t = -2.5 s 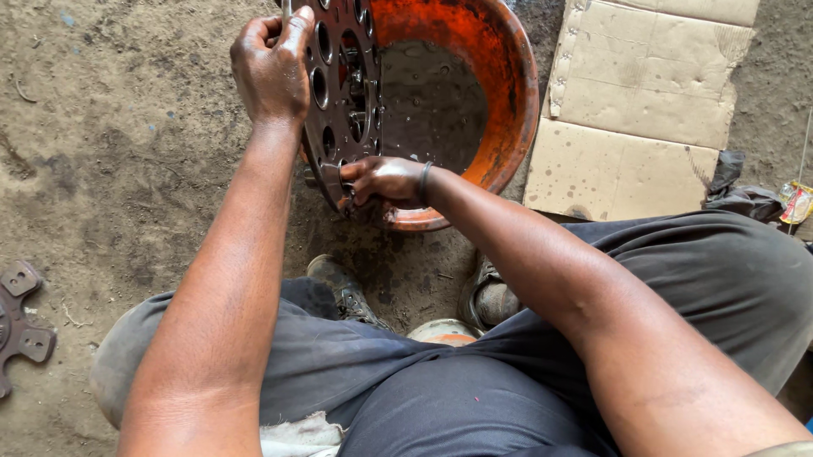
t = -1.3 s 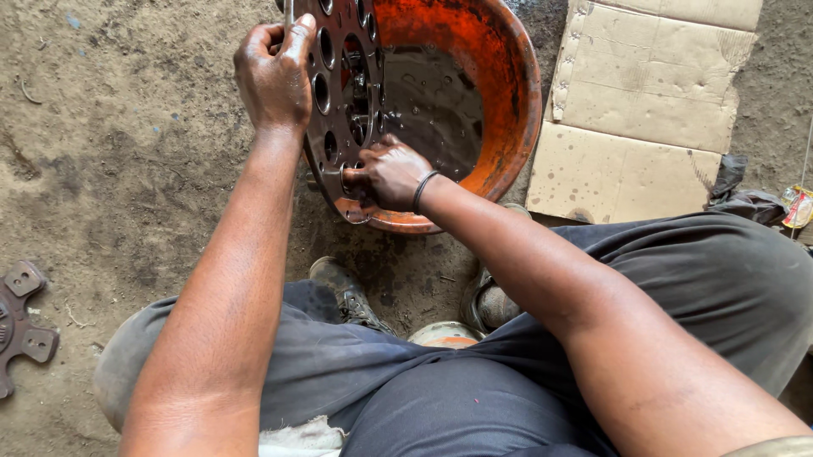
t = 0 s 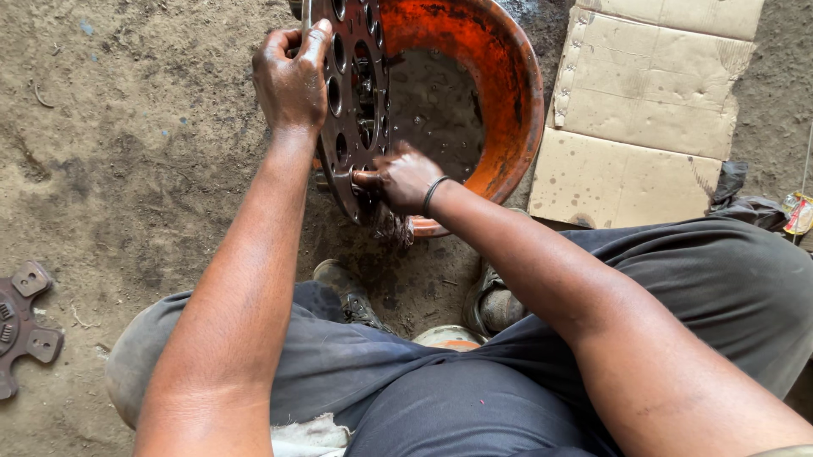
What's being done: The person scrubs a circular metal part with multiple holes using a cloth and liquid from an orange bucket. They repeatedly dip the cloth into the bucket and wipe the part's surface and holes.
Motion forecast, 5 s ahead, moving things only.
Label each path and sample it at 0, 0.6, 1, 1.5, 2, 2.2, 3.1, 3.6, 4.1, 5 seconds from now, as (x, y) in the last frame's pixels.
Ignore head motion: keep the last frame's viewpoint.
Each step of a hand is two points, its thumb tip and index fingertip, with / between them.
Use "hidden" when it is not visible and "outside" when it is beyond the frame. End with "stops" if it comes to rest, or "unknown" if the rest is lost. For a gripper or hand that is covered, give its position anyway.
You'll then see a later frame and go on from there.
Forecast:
dark wet cloth: (391, 222) (380, 227) (389, 225) (397, 234) (397, 230) (394, 230) (441, 159) (427, 166) (359, 176) (381, 215)
left hand: (316, 27)/(316, 48) (312, 25)/(314, 47) (313, 30)/(316, 52) (312, 29)/(317, 50) (312, 25)/(315, 55) (312, 26)/(317, 53) (314, 37)/(315, 65) (312, 32)/(315, 59) (300, 18)/(305, 46) (303, 22)/(308, 52)
right hand: (382, 199)/(358, 185) (366, 213)/(348, 198) (375, 195)/(355, 184) (369, 215)/(343, 197) (369, 206)/(355, 182) (365, 207)/(347, 193) (437, 190)/(440, 178) (418, 166)/(428, 162) (361, 168)/(353, 170) (355, 209)/(330, 187)

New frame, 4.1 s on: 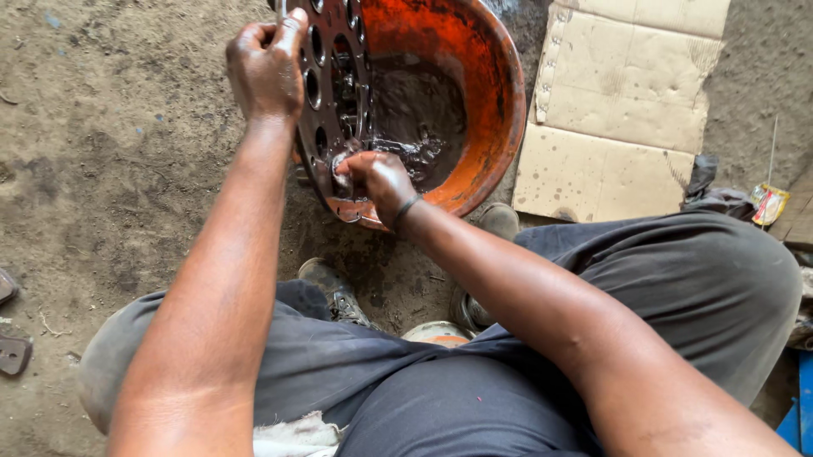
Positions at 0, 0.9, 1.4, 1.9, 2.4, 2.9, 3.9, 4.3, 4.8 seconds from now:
dark wet cloth: (346, 173) (368, 212) (366, 193) (373, 206) (428, 121) (426, 146) (349, 173) (346, 168) (351, 177)
left hand: (286, 14)/(291, 42) (290, 18)/(294, 48) (293, 17)/(296, 46) (293, 17)/(296, 45) (296, 28)/(300, 54) (303, 31)/(304, 57) (297, 18)/(301, 48) stops
right hand: (348, 164)/(340, 166) (342, 206)/(316, 185) (355, 178)/(329, 169) (359, 190)/(338, 180) (418, 169)/(406, 147) (417, 178)/(419, 160) (371, 193)/(348, 178) (351, 205)/(344, 192) (364, 197)/(346, 184)

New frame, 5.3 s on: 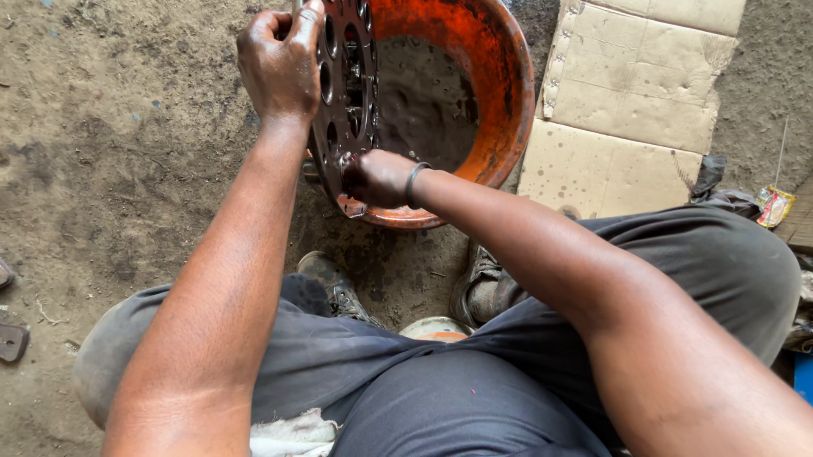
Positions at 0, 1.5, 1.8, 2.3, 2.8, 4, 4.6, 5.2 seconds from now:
round metal plate with holes: (346, 81) (345, 85) (347, 85) (347, 82) (353, 84) (347, 79) (334, 58) (335, 55)
dark wet cloth: (352, 173) (362, 206) (362, 177) (366, 202) (451, 112) (369, 65) (349, 114) (352, 117)
left hand: (305, 4)/(308, 34) (311, 4)/(313, 29) (317, 5)/(316, 31) (314, 3)/(312, 29) (317, 11)/(315, 36) (316, 18)/(314, 41) (317, 7)/(309, 23) (315, 7)/(310, 27)
right hand: (354, 187)/(349, 187) (353, 192)/(331, 183) (361, 181)/(340, 173) (356, 194)/(335, 183) (430, 129)/(445, 121) (367, 82)/(374, 77) (351, 123)/(346, 104) (354, 103)/(332, 89)

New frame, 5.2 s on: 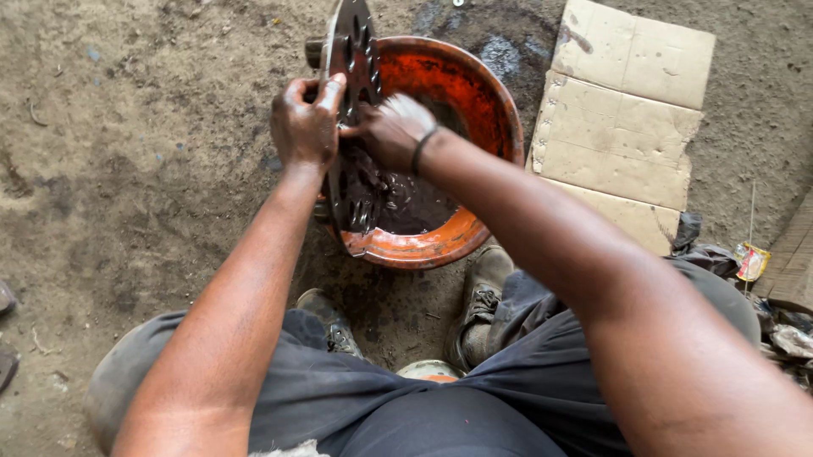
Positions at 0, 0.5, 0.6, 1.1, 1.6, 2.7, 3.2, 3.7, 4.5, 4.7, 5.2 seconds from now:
round metal plate with holes: (349, 112) (354, 113) (355, 112) (351, 115) (354, 116) (357, 119) (358, 130) (360, 128) (344, 120) stops
dark wet cloth: (361, 163) (365, 195) (364, 209) (369, 168) (346, 161) (374, 142) (437, 197) (431, 211) (347, 120) (350, 120) (347, 165)
left hand: (335, 73)/(328, 88) (337, 78)/(331, 91) (339, 78)/(331, 93) (340, 78)/(334, 93) (332, 80)/(328, 95) (329, 79)/(324, 95) (329, 89)/(326, 105) (332, 85)/(328, 106) (331, 79)/(321, 90) stops
right hand: (363, 150)/(344, 138) (348, 178)/(329, 156) (351, 171)/(328, 154) (361, 126)/(344, 112) (357, 173)/(332, 161) (390, 151)/(399, 156) (418, 215)/(402, 199) (414, 228)/(418, 219) (357, 170)/(334, 138) (359, 154)/(340, 140) (354, 168)/(325, 143)

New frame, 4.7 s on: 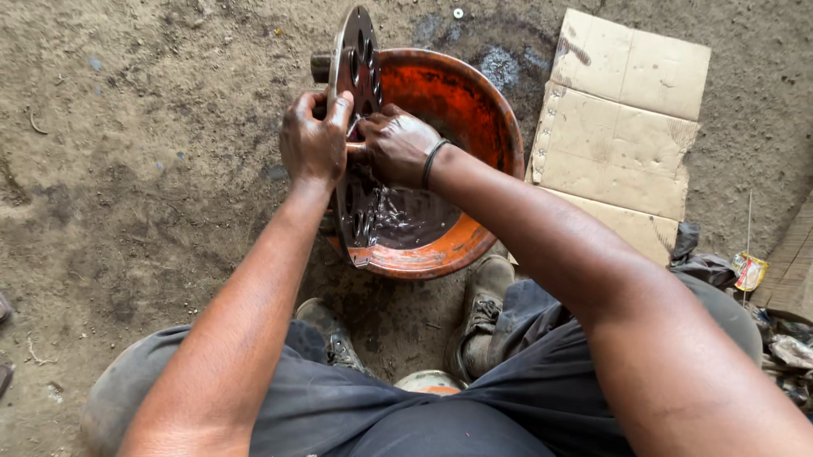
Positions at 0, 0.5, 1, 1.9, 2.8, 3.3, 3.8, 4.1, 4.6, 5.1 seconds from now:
dark wet cloth: (358, 132) (355, 176) (364, 174) (368, 184) (351, 180) (363, 183) (367, 209) (360, 192) (368, 208) (349, 174)
right hand: (367, 166)/(349, 152) (362, 180)/(334, 155) (365, 162)/(355, 159) (367, 174)/(344, 153) (362, 179)/(340, 169) (356, 164)/(345, 151) (359, 178)/(336, 165) (354, 188)/(334, 162) (347, 188)/(327, 168) (353, 188)/(327, 159)

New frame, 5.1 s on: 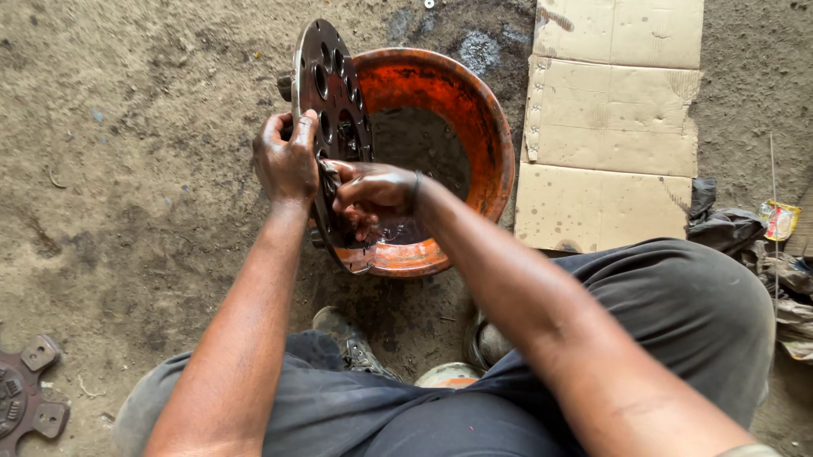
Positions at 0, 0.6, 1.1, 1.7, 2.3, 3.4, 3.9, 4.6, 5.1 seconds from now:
round metal plate with holes: (335, 140) (340, 144) (345, 157) (348, 151) (346, 149) (350, 152) (348, 149) (352, 157) (338, 150)
dark wet cloth: (335, 184) (349, 202) (417, 193) (424, 199) hidden hidden hidden (443, 187) (339, 148)
left hand: (305, 111)/(307, 125) (314, 116)/(310, 128) (307, 123)/(308, 136) (311, 128)/(312, 139) (300, 127)/(305, 136) (304, 128)/(308, 140) (304, 129)/(307, 140) (309, 129)/(309, 139) (301, 112)/(305, 124)
right hand: (339, 198)/(313, 172) (343, 200)/(322, 179) (427, 196)/(427, 189) (422, 224)/(421, 214) (347, 200)/(310, 173) (357, 197)/(312, 172) (369, 182)/(348, 183) (432, 212)/(428, 198) (348, 160)/(336, 141)

